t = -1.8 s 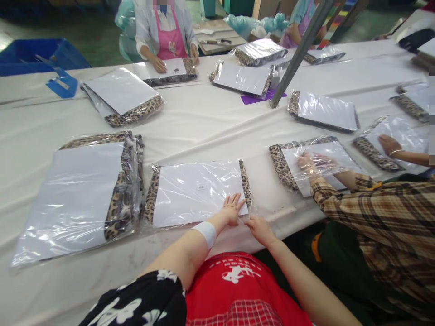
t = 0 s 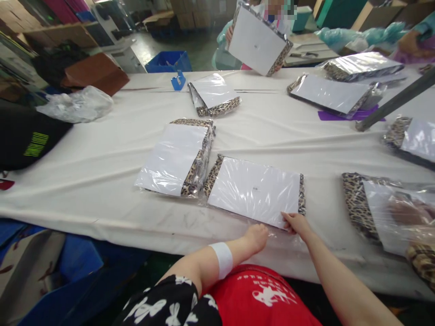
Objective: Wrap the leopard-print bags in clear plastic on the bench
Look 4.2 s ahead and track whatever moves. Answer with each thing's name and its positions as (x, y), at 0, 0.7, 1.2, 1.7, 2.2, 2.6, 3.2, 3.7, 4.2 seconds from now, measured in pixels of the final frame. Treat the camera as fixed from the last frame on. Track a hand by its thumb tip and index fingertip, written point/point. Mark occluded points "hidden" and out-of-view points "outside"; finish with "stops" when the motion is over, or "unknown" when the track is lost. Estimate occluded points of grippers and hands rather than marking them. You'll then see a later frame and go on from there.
left hand: (263, 234)/(263, 234) (244, 225)/(243, 225) (238, 231)/(240, 229) (228, 223)/(227, 224) (229, 230)/(228, 231) (220, 221)/(222, 219) (213, 230)/(216, 228) (217, 234)/(217, 247) (231, 224)/(232, 233)

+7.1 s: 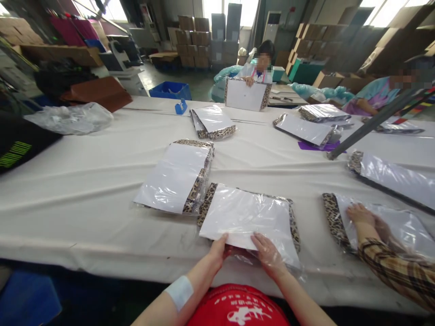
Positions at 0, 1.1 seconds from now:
leopard-print bag with white sheet in clear plastic sleeve: (248, 222) (248, 238)
left hand: (226, 235)/(227, 238) (215, 258)/(219, 271)
right hand: (260, 251)/(251, 238) (244, 220)/(246, 225)

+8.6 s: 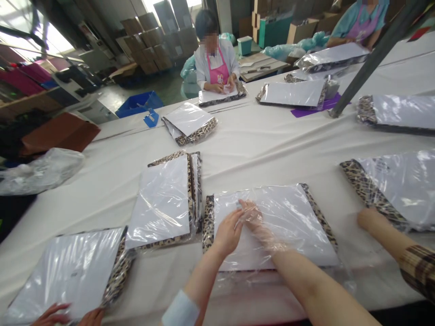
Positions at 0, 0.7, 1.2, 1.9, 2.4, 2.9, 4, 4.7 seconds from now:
left hand: (244, 223)/(246, 214) (252, 231)/(241, 210) (252, 232)/(241, 210) (242, 293)/(245, 297) (239, 262)/(241, 275) (244, 277)/(247, 290) (251, 213)/(250, 201) (239, 207)/(235, 195)
right hand: (242, 205)/(243, 202) (345, 298)/(368, 284) (272, 285)/(265, 251) (272, 288)/(259, 255) (273, 287)/(258, 255) (269, 274)/(257, 255) (279, 275)/(270, 258) (260, 245)/(258, 232)

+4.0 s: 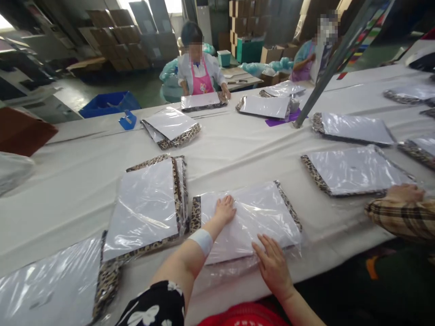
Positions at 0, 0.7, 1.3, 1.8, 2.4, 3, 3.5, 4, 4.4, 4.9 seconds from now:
left hand: (235, 208)/(234, 198) (225, 204)/(221, 193) (223, 203)/(217, 192) (226, 207)/(223, 197) (228, 203)/(225, 193) (227, 197)/(225, 191) (227, 201)/(226, 194) (225, 201)/(227, 191) (227, 202)/(227, 194) (220, 202)/(221, 193)
right hand: (260, 255)/(252, 242) (244, 235)/(242, 225) (227, 204)/(228, 196) unknown

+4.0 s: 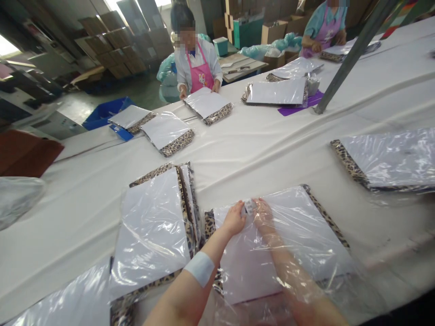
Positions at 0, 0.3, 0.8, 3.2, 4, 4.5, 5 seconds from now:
leopard-print bag with white sheet in clear plastic sleeve: (275, 242) (275, 241) (276, 242) (263, 245) (263, 245) (263, 245) (283, 275)
left hand: (244, 217)/(244, 203) (247, 218)/(245, 206) (239, 219)/(238, 206) (246, 227)/(248, 212) (251, 230)/(249, 213) (238, 251)/(233, 231) (231, 284)/(229, 283)
right hand: (256, 208)/(253, 201) (256, 209)/(258, 202) (249, 213)/(251, 202) (370, 120)/(359, 123) (283, 278)/(280, 278) (251, 236)/(248, 219) (253, 240)/(249, 221)

